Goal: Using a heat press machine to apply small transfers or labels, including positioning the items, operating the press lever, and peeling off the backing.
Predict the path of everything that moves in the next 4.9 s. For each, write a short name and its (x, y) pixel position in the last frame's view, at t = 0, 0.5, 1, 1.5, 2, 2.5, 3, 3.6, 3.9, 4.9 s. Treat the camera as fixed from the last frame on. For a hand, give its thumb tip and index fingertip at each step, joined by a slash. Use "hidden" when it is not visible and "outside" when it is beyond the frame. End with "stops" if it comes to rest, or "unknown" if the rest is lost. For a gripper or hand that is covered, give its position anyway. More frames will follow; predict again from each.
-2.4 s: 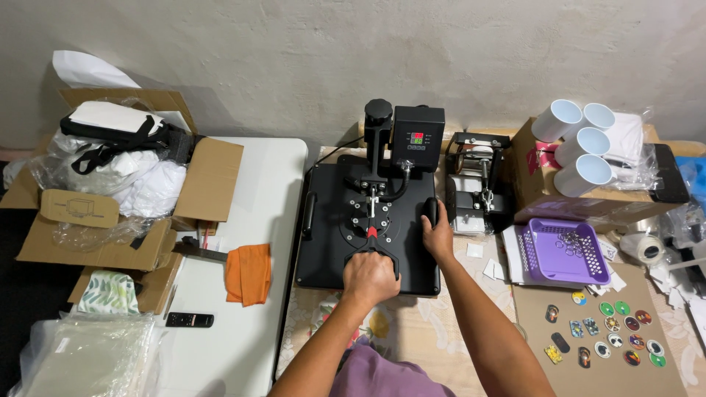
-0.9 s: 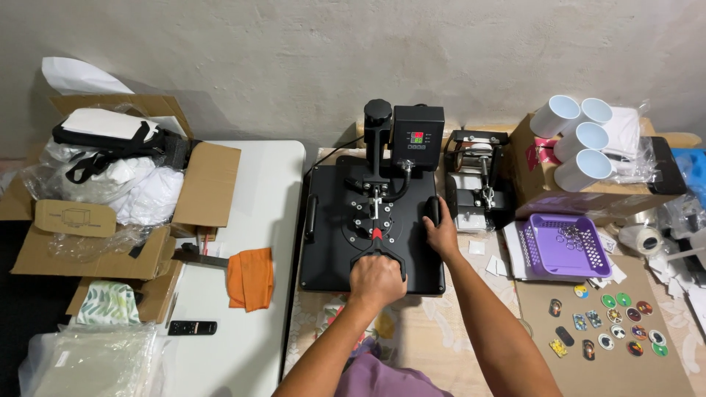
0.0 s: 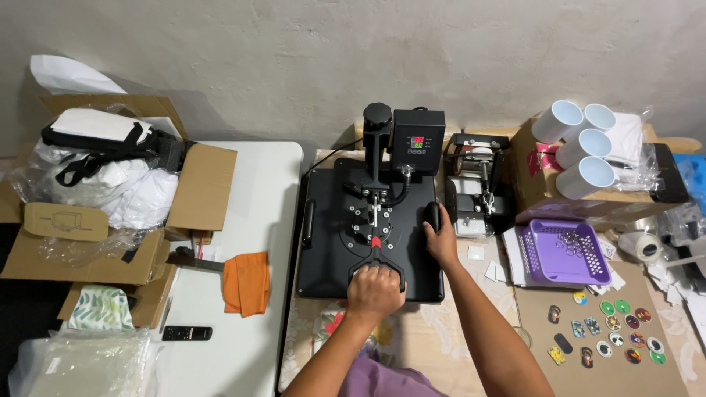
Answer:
black swing-away heat press head with lever: (372, 225) (371, 224) (372, 224) (373, 223) (376, 221) (372, 221) (362, 221) (316, 192) (307, 168) (305, 160)
brown Teflon sheet: hidden hidden hidden hidden hidden hidden hidden (403, 236) (403, 236) (370, 251)
left hand: (404, 278)/(388, 287) (397, 278)/(390, 285) (394, 278)/(392, 282) (397, 267)/(399, 261) (414, 145)/(399, 127) (403, 115)/(390, 111) (414, 189)/(408, 174) (326, 250)/(324, 238) (284, 219)/(288, 207) (306, 282)/(300, 276)
right hand: (426, 220)/(441, 202) (424, 221)/(440, 202) (425, 221)/(439, 202) (427, 221)/(441, 203) (427, 217)/(442, 196) (427, 217)/(442, 197) (423, 223)/(440, 210) (344, 269)/(354, 249) (400, 273)/(410, 258) (444, 276)/(445, 279)

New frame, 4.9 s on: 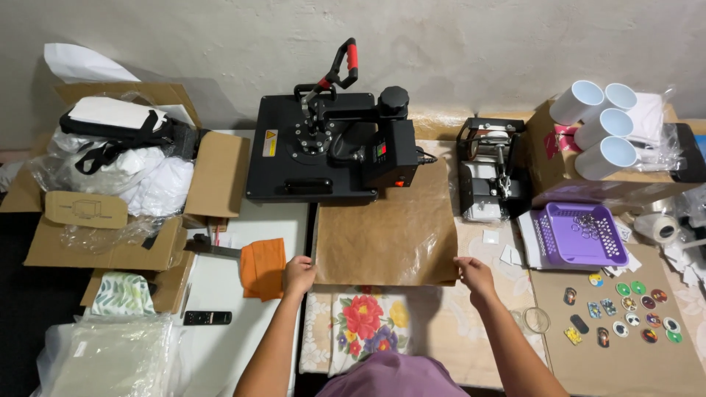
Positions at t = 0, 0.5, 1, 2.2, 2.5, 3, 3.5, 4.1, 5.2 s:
brown Teflon sheet: (386, 229) (385, 244) (382, 360) (390, 328) (392, 321) (392, 321) (392, 321) (390, 320) (385, 322)
left hand: (318, 266)/(311, 261) (321, 241)/(317, 240) outside/(303, 395) (370, 293)/(365, 286) (378, 247)/(379, 233) (380, 239)/(378, 237) (373, 271)/(362, 247) (363, 339)/(360, 330) (321, 331)/(312, 338)
right hand: (454, 259)/(455, 262) (466, 234)/(466, 232) outside (418, 293)/(423, 278) (420, 249)/(421, 230) (425, 242)/(422, 237) (389, 222)/(397, 204) (399, 237)/(407, 230) (454, 340)/(458, 348)

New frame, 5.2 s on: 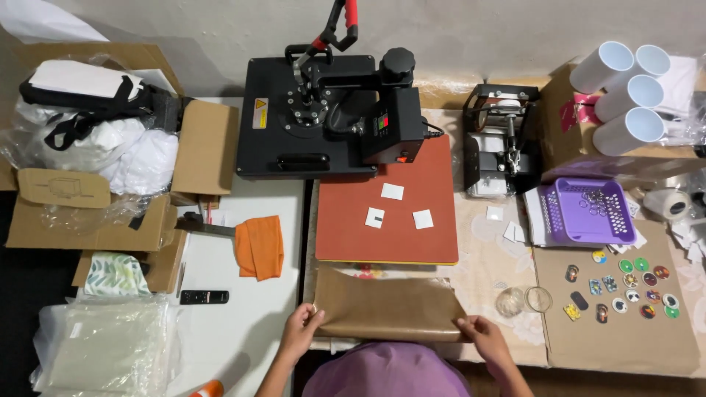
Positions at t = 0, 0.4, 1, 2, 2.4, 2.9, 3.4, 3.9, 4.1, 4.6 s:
black swing-away heat press head with lever: (309, 115) (309, 115) (309, 115) (309, 115) (309, 115) (309, 119) (325, 163) (381, 188) stops
brown Teflon sheet: (388, 305) (389, 273) (397, 219) (396, 204) (401, 204) (428, 228) (428, 228) hidden hidden hidden
left hand: (322, 311)/(314, 319) (308, 265)/(308, 269) (319, 213)/(318, 215) (317, 237)/(314, 234) (316, 227)/(316, 226) (298, 182)/(300, 163) (383, 225)/(356, 196) (313, 194)/(290, 176) (316, 196)/(305, 183) (331, 213)/(310, 195)
right hand: (458, 320)/(462, 327) (476, 255)/(472, 259) (466, 201)/(464, 206) (454, 229)/(459, 227) (457, 231)/(462, 230) (447, 291)/(450, 283) (427, 275)/(426, 264) (440, 208)/(463, 183) (445, 202)/(461, 178) (441, 170)/(455, 136)

